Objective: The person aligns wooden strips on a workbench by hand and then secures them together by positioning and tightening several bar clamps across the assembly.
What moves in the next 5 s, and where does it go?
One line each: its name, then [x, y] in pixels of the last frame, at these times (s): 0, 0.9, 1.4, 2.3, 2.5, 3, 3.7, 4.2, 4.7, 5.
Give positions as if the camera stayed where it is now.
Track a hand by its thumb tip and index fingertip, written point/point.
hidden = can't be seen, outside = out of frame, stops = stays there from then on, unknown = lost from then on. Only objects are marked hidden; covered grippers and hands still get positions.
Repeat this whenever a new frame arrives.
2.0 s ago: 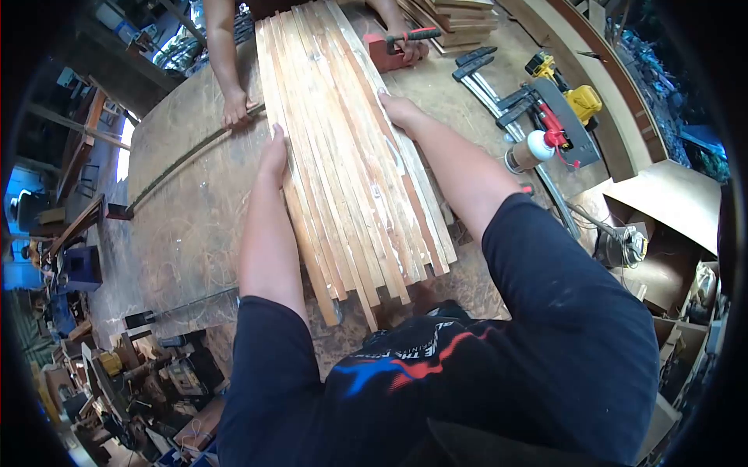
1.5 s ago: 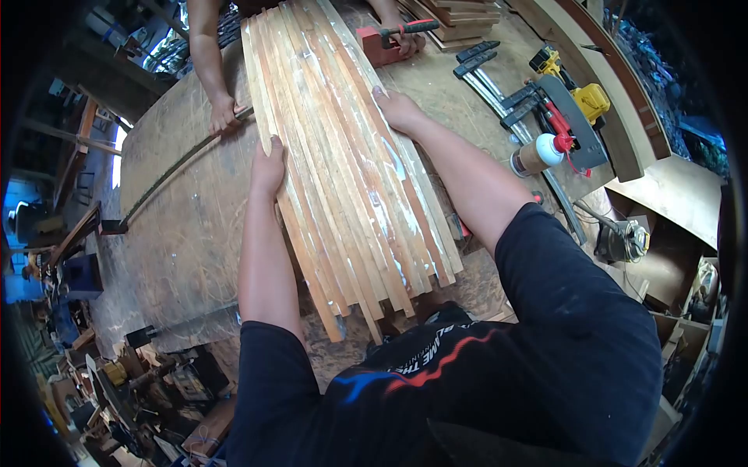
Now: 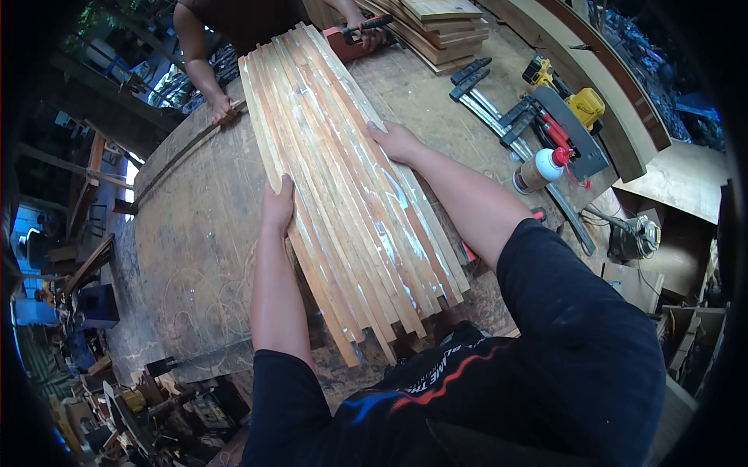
bundle of glued wooden strips: [339, 175] [335, 180] [333, 180] [335, 176] [334, 177] [331, 177] [352, 213] [352, 213] [352, 213] [356, 208]
left hand: [287, 174]/[284, 173] [284, 178]/[278, 178] [281, 178]/[274, 179] [283, 172]/[275, 176] [275, 172]/[257, 184] [295, 236]/[275, 225] [336, 368]/[327, 352] [350, 364]/[338, 349] [346, 362]/[332, 349] [340, 330]/[324, 315]
right hand: [366, 123]/[376, 129] [360, 127]/[371, 134] [354, 127]/[370, 132] [365, 123]/[389, 127] [366, 122]/[387, 124] [365, 148]/[382, 122] [485, 297]/[481, 273] [576, 241]/[577, 226] [506, 302]/[510, 275] [460, 301]/[475, 269]

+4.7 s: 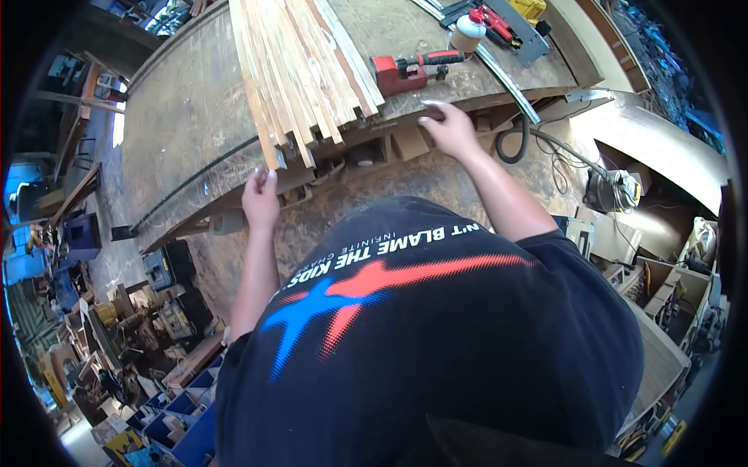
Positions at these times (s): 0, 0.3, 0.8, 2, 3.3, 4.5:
bundle of glued wooden strips: [292, 41] [293, 42] [290, 51] [272, 43] [269, 46] [274, 63]
left hand: [269, 172]/[261, 167] [269, 142]/[260, 136] [265, 141]/[260, 135] [249, 118]/[243, 115] [271, 173]/[256, 134] [268, 157]/[253, 120]
right hand: [422, 121]/[428, 101] [374, 112]/[391, 89] [371, 114]/[387, 98] [313, 90]/[319, 62] [288, 145]/[270, 119] [285, 144]/[264, 115]

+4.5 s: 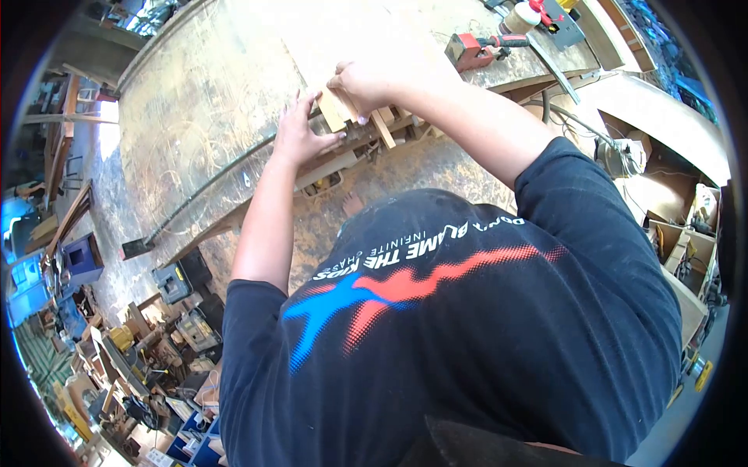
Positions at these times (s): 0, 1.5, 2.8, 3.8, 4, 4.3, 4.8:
bundle of glued wooden strips: [339, 29] [351, 44] [336, 6] [309, 1] [318, 8] [337, 40] [346, 47]
left hand: [339, 134]/[318, 92] [355, 124]/[335, 96] [356, 126]/[333, 100] outside outside outside outside
right hand: [367, 119]/[334, 86] [369, 117]/[325, 76] [364, 122]/[338, 74] [338, 121]/[339, 76] [337, 113]/[343, 77] [341, 109]/[351, 72] [351, 115]/[349, 75]

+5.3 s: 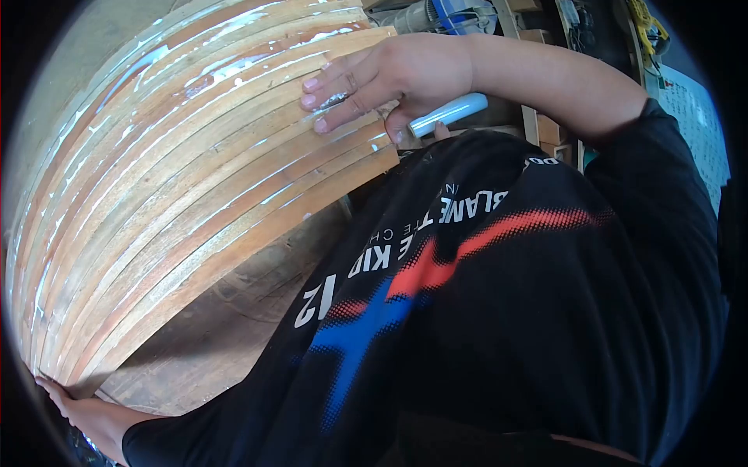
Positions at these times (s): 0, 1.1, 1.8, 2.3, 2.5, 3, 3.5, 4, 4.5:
bundle of glued wooden strips: [169, 175] [175, 174] [171, 175] [192, 184] [189, 183] [179, 140] [253, 118] [316, 108] [266, 108]
right hand: [396, 133]/[321, 131] [391, 129]/[310, 126] [395, 125]/[328, 114] [439, 80]/[391, 83] [433, 72]/[391, 84] [439, 81]/[398, 90] [425, 82]/[392, 93] [426, 89]/[394, 94] [413, 93]/[383, 91]

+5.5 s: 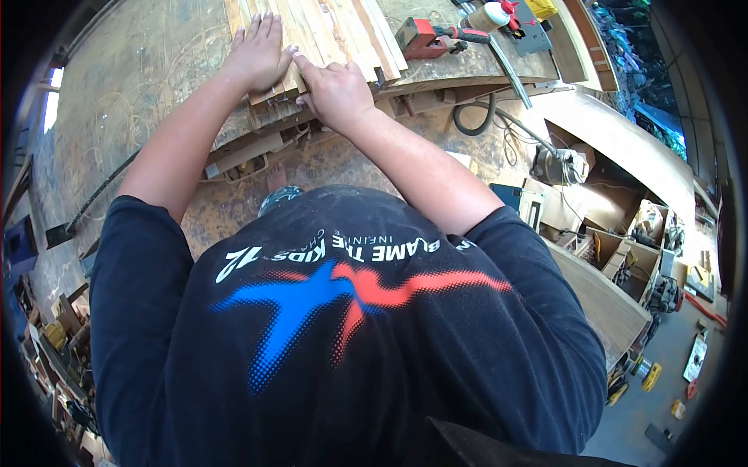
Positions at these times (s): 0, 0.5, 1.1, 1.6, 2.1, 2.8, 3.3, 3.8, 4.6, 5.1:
bundle of glued wooden strips: [310, 26] [309, 27] [309, 26] [308, 22] [307, 24] [306, 19] outside [322, 26] [315, 28] [317, 38]
left hand: [288, 45]/[274, 16] [286, 47]/[274, 17] [286, 49]/[274, 16] [290, 48]/[274, 17] [301, 53]/[285, 15] [302, 56]/[302, 25] [302, 56]/[302, 23] [310, 47]/[300, 21] [308, 49]/[298, 22] [302, 45]/[298, 16]
right hand: [302, 99]/[300, 57] [300, 95]/[298, 54] [299, 97]/[296, 53] [306, 99]/[299, 52] [351, 109]/[337, 70] [351, 109]/[338, 75] [350, 105]/[338, 69] [353, 101]/[334, 60] [351, 91]/[332, 45] [327, 78]/[317, 52]

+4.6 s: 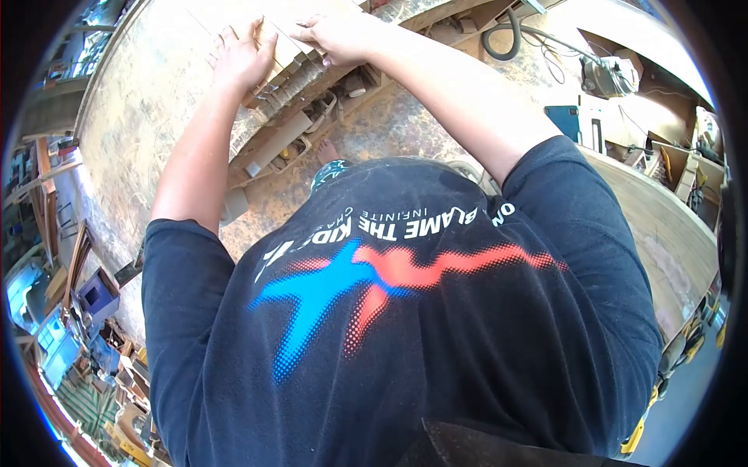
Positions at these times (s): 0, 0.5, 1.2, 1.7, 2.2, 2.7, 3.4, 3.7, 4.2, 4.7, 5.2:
bundle of glued wooden strips: [267, 18] [276, 24] [277, 32] [278, 24] [273, 19] [278, 18] [263, 1] outside outside [264, 8] outside
right hand: [329, 56]/[287, 24] [301, 54]/[279, 36] [305, 63]/[281, 42] [327, 62]/[295, 35] [327, 56]/[297, 41] [332, 48]/[299, 42] [325, 58]/[296, 37] [333, 59]/[335, 51] [319, 54]/[327, 33] [325, 43]/[331, 22] [325, 27]/[320, 35]

